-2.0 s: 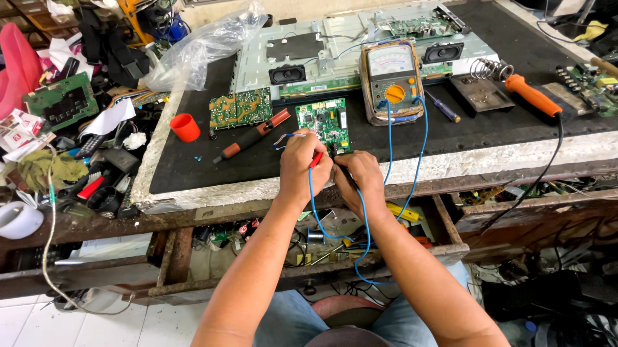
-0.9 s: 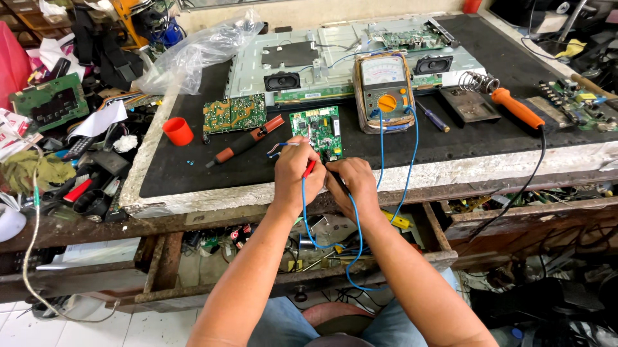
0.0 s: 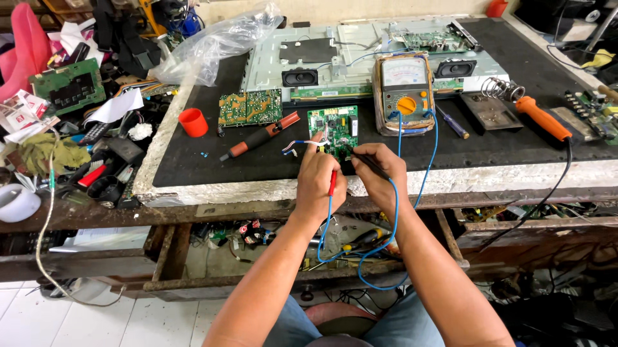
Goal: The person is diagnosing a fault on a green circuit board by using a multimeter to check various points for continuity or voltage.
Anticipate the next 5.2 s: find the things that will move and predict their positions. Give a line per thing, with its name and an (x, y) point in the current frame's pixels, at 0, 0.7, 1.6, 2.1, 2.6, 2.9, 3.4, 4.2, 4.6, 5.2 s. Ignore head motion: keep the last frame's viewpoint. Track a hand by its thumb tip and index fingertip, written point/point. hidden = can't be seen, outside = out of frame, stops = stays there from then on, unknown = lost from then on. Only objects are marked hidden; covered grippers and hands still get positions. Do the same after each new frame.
red multimeter probe with blue lead: (333, 180) (328, 176) (333, 181) (333, 182) (333, 181) (333, 181) (328, 175) (320, 166) stops
black multimeter probe with blue lead: (371, 164) (370, 164) (368, 158) (363, 155) (356, 151) (357, 152) (358, 149) (362, 152) (359, 150) (357, 147)
left hand: (334, 169)/(334, 171) (332, 165)/(331, 168) (336, 168)/(335, 171) (336, 166)/(335, 171) (334, 165)/(335, 169) (334, 165)/(335, 169) (331, 167)/(331, 168) (326, 161)/(327, 161) stops
right hand: (355, 160)/(357, 150) (355, 161)/(358, 152) (349, 158)/(350, 153) (349, 156)/(347, 150) (346, 155)/(344, 149) (344, 156)/(343, 150) (344, 155)/(343, 148) (346, 156)/(347, 149) (343, 155)/(343, 148) (342, 155)/(342, 150)

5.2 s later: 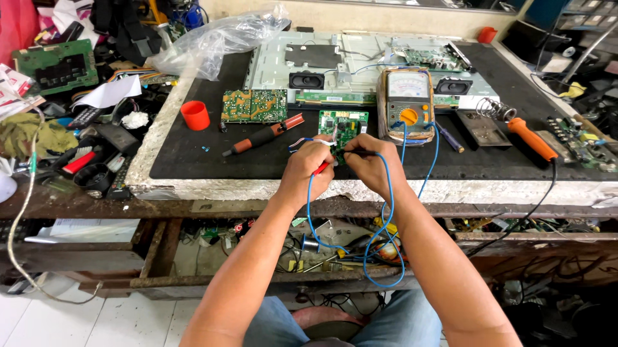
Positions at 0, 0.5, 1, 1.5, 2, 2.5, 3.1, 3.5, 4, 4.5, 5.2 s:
black multimeter probe with blue lead: (360, 151) (359, 154) (359, 167) (355, 168) (352, 169) (348, 170) (367, 179) (392, 158) (389, 156) (376, 144) (373, 142)
right hand: (345, 158)/(345, 153) (345, 160)/(344, 152) (345, 167)/(346, 159) (342, 165)/(344, 158) (341, 167)/(342, 160) (343, 169)/(341, 164) (350, 174)/(350, 168) (378, 152)/(382, 139) (381, 150)/(378, 139) (354, 144)/(367, 128) (350, 143)/(362, 133)

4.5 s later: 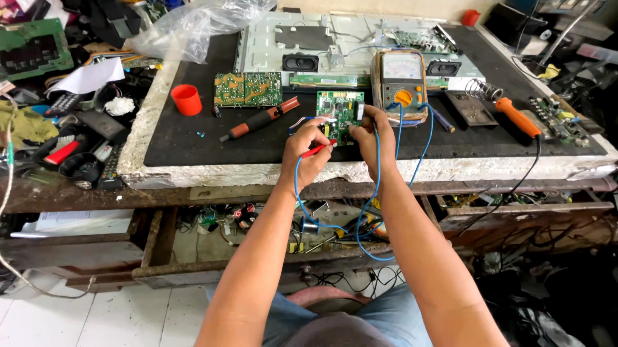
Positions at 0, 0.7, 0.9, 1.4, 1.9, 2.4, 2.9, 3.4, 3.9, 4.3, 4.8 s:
black multimeter probe with blue lead: (374, 126) (370, 125) (367, 123) (370, 125) (387, 161) (382, 156) (385, 144) (384, 143) (381, 161) (380, 146) (377, 149)
right hand: (352, 127)/(364, 111) (348, 126)/(359, 116) (346, 124)/(357, 115) (349, 125)/(359, 117) (381, 156)/(377, 140) (373, 154)/(377, 148) (370, 146)/(370, 139) (371, 146)/(369, 139) (372, 159)/(375, 153) (369, 142)/(370, 137) (365, 145)/(367, 139)

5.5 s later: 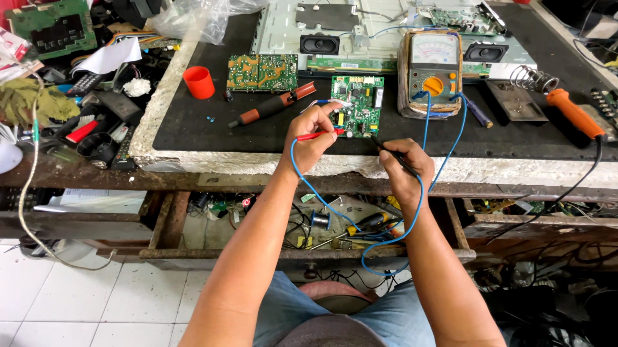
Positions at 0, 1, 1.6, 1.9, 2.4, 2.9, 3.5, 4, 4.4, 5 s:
small green circuit board with attached wires: (355, 106) (355, 106) (355, 106) (355, 106) (355, 106) (348, 108) (347, 117) stops
red multimeter probe with blue lead: (319, 135) (318, 135) (319, 135) (320, 134) (319, 133) (317, 128) (317, 128) (336, 152) (325, 150) (332, 153)
black multimeter probe with blue lead: (396, 156) (396, 162) (396, 163) (395, 163) (393, 162) (386, 148) (392, 123) (402, 138) (381, 144) (374, 155)
left hand: (335, 135)/(331, 133) (336, 136)/(332, 132) (337, 136)/(333, 132) (337, 135)/(333, 130) (336, 134)/(333, 131) (332, 131)/(332, 128) (334, 129)/(334, 125) (345, 143)/(341, 142) (333, 146)/(330, 141) (341, 148)/(337, 144)
right hand: (383, 152)/(388, 146) (380, 157)/(384, 153) (382, 159)/(386, 155) (378, 157)/(382, 151) (379, 157)/(383, 150) (373, 151)/(366, 141) (371, 139)/(377, 115) (392, 133)/(389, 120) (369, 141)/(371, 122) (361, 152)/(363, 145)

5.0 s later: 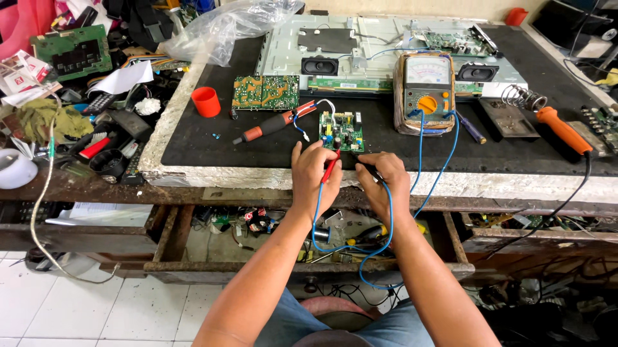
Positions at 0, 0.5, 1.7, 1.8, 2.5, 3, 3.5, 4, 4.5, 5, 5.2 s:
small green circuit board with attached wires: (341, 133) (341, 133) (343, 132) (344, 133) (346, 137) (346, 135) (350, 126) (352, 124) (351, 127) (350, 132) (345, 136)
red multimeter probe with blue lead: (330, 169) (335, 165) (308, 143) (312, 139) (330, 147) (332, 145) (306, 130) (315, 128) (314, 130) stops
black multimeter probe with blue lead: (371, 171) (370, 170) (385, 159) (385, 161) (383, 141) (369, 143) (378, 139) (378, 136) (379, 140) (383, 138) (384, 142)
left hand: (338, 164)/(335, 161) (344, 164)/(341, 158) (323, 135)/(321, 127) (323, 135)/(323, 128) (335, 145)/(336, 136) (335, 143)/(335, 134) (325, 130)/(321, 116) (342, 152)/(330, 106) (336, 146)/(325, 108) (342, 146)/(327, 112) (344, 144)/(326, 111)
right hand: (358, 168)/(359, 161) (357, 166)/(359, 159) (376, 159)/(375, 148) (373, 161)/(373, 150) (363, 147)/(366, 132) (351, 152)/(353, 140) (358, 155)/(362, 146) (356, 153)/(361, 146) (359, 155)/(363, 145) (365, 153)/(367, 141) (368, 153)/(369, 141)

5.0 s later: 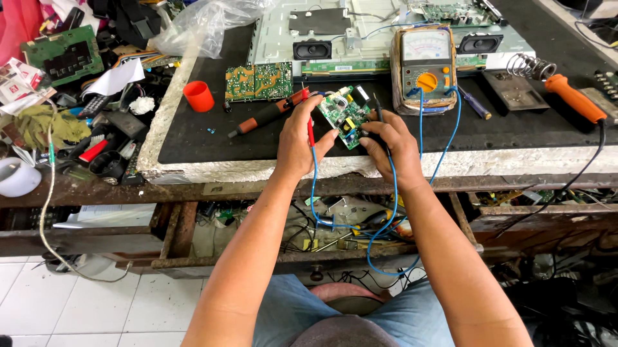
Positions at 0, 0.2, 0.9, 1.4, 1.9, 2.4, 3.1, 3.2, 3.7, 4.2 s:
small green circuit board with attached wires: (346, 118) (341, 122) (342, 124) (341, 126) (335, 130) (335, 130) (341, 129) (346, 131) stops
red multimeter probe with blue lead: (309, 120) (307, 121) (306, 121) (308, 127) (308, 124) (309, 126) (301, 126) (303, 134) (301, 138) (300, 140)
left hand: (339, 133)/(321, 98) (341, 131)/(319, 98) (343, 130)/(318, 100) (345, 131)/(320, 103) (347, 134)/(322, 108) (347, 132)/(321, 111) (335, 134)/(318, 114) (326, 142)/(319, 119) (326, 146)/(318, 125) (326, 145)/(318, 127)
right hand: (362, 138)/(365, 126) (366, 138)/(366, 126) (370, 134)/(365, 122) (369, 136)/(366, 124) (357, 136)/(356, 126) (357, 133)/(356, 125) (367, 134)/(365, 124) (375, 137)/(372, 128) (371, 147)/(369, 139) (374, 148)/(372, 139)

